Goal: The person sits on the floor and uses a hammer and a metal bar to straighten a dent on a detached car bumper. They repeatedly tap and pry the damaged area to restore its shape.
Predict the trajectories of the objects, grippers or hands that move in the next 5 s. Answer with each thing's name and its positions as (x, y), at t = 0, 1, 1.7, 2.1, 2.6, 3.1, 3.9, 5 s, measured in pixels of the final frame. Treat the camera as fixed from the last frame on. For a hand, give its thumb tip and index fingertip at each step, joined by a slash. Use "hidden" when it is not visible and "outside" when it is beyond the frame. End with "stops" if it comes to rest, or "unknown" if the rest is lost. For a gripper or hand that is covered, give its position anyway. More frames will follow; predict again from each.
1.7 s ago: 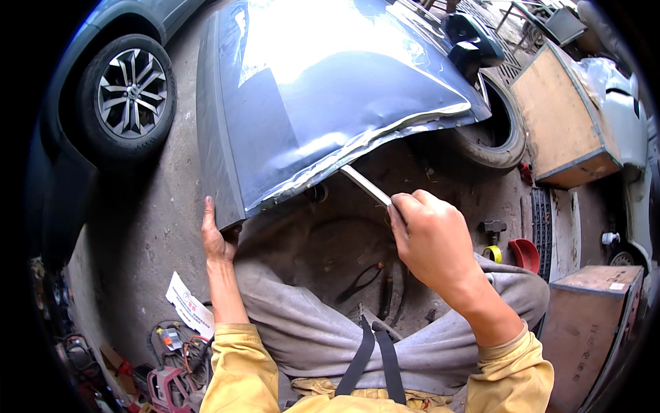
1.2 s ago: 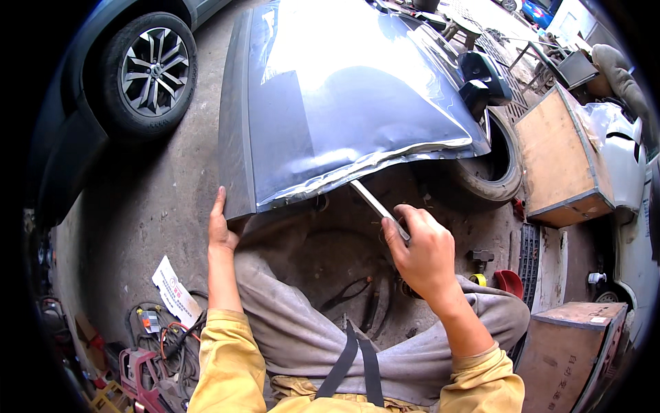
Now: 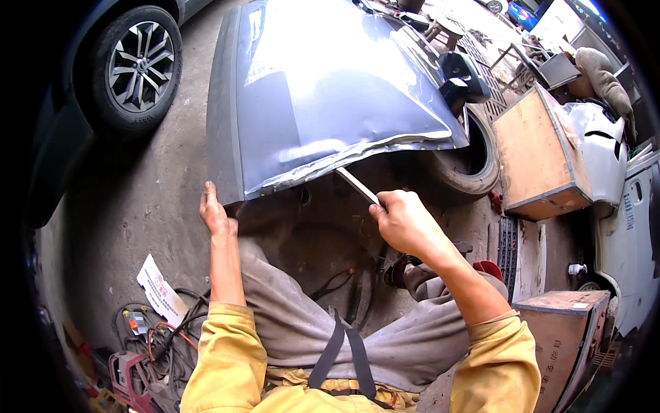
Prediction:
flat metal bar: (373, 200) (377, 216) (363, 222) (341, 208) (299, 223) (313, 222) (340, 196) (397, 244)
small body hammer: (353, 297) (353, 297) (353, 297) (352, 290) (352, 283) (365, 263) (388, 262) (397, 288)
left hand: (206, 182)/(215, 180) (208, 183)/(217, 182) (207, 190)/(216, 191) (350, 237)/(362, 209) (392, 219)/(388, 216) (388, 216)/(383, 218) (396, 204)/(381, 209) (415, 215)/(395, 220)
right hand: (373, 207)/(381, 214) (377, 233)/(378, 215) (368, 239)/(368, 226) (381, 217)/(392, 199) (339, 297)/(340, 290) (357, 278)/(363, 278) (377, 269)/(372, 280) (406, 279)/(398, 291)

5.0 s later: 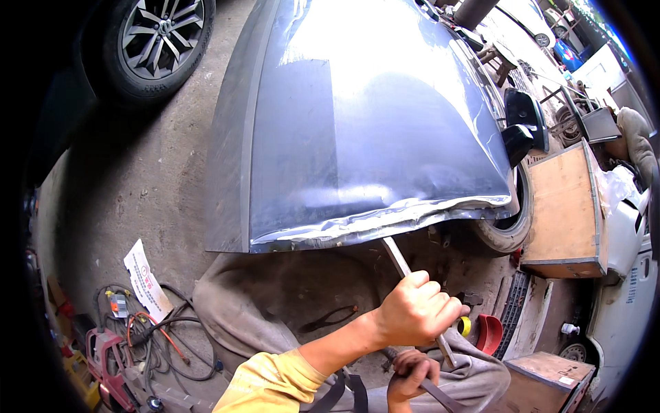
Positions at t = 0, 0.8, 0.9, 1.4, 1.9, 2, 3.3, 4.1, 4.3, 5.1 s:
flat metal bar: (418, 299) (438, 299) (410, 276) (406, 292) (382, 297) (385, 296) (363, 332) hidden hidden hidden
small body hammer: (415, 374) (377, 366) (373, 365) (351, 358) stops
left hand: (462, 309)/(438, 313) (422, 308)/(435, 295) (368, 290)/(373, 274) (370, 221)/(382, 222) (357, 228)/(366, 228) (357, 229)/(367, 225) (198, 233)/(222, 215) (176, 177)/(193, 169) (152, 170)/(168, 167) (213, 307)/(222, 304)
right hand: (426, 363)/(412, 368) (386, 302)/(387, 300) (414, 289)/(399, 289) (407, 309)/(412, 307) (382, 310)/(385, 304) (384, 310)/(387, 303) (365, 339)/(367, 338) outside (370, 399)/(368, 398) (441, 325)/(437, 315)

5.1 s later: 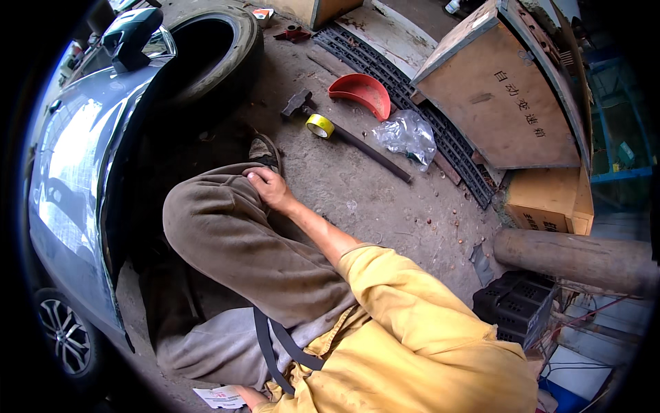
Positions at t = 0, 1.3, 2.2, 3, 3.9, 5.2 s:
green-handled screwdriver: hidden hidden (382, 146) (125, 256) (141, 255) (105, 268)
left hand: (202, 361)/(210, 351) (129, 368)/(133, 360) (135, 356)/(141, 347) (126, 343)/(121, 326) (122, 345)/(117, 329) (120, 268)/(95, 262)
right hand: (250, 174)/(246, 172) (412, 162)/(412, 158) (357, 140)/(355, 137) (129, 266)/(124, 247) (145, 259)/(132, 244) (93, 261)/(86, 247)

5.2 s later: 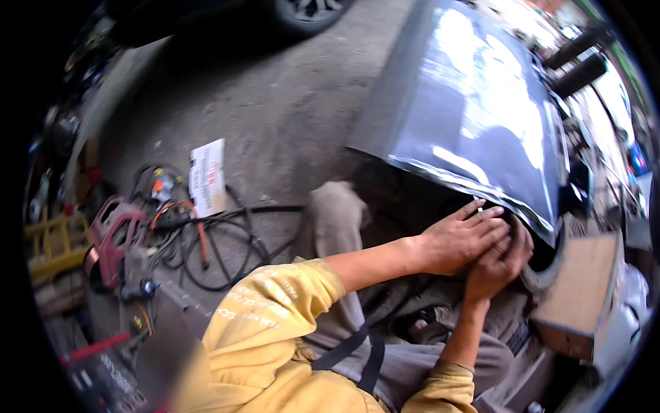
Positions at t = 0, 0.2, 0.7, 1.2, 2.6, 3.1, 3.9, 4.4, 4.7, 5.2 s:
green-handled screwdriver: (489, 225) (486, 241) (487, 240) (482, 232) (454, 236) (475, 225) (452, 228) (467, 225) (458, 216) (444, 225)
left hand: (478, 238)/(499, 216) (489, 250)/(503, 239) (493, 252)/(502, 244) (489, 250)/(494, 242) (345, 121)/(368, 122) (355, 114)/(375, 117) (350, 120)/(360, 120) (363, 118)/(373, 117) (360, 120)/(370, 119) (348, 120)/(357, 120)
right hand: (511, 234)/(518, 221) (548, 289)/(559, 263) (562, 270)/(548, 242) (499, 216)/(504, 213) (448, 243)/(457, 239) (468, 232)/(472, 239) (443, 235)/(453, 234) (463, 234)/(466, 237) (452, 223)/(458, 228) (439, 225)/(449, 228)

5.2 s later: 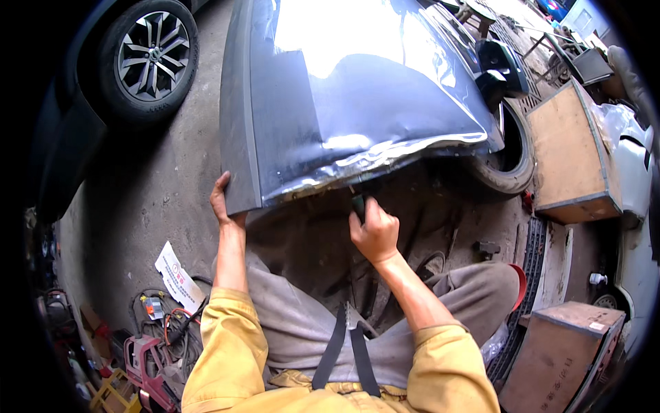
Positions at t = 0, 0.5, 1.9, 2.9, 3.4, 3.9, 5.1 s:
green-handled screwdriver: (358, 202) (359, 184) (372, 190) (360, 189) (365, 201) (361, 199) (357, 202)
right hand: (353, 207)/(364, 203) (358, 196)/(368, 189) (365, 200)/(378, 202) (360, 202)/(371, 201) (365, 211)/(376, 206) (359, 206)/(371, 201) (355, 212)/(367, 209)

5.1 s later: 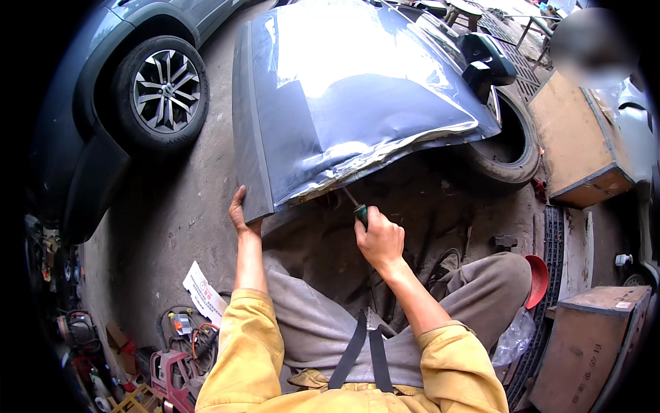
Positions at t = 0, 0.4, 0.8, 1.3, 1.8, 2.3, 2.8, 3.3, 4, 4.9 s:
green-handled screwdriver: (360, 211) (363, 211) (359, 220) (357, 207) (361, 209) (363, 206) (358, 209) (362, 207) (362, 206) (375, 196)
right hand: (359, 220)/(370, 217) (360, 220)/(371, 219) (356, 227)/(368, 224) (358, 217)/(369, 217) (357, 217)/(367, 209) (362, 215)/(374, 214) (361, 218)/(372, 217) (360, 217)/(372, 215) (360, 213)/(373, 211) (373, 204)/(384, 196)

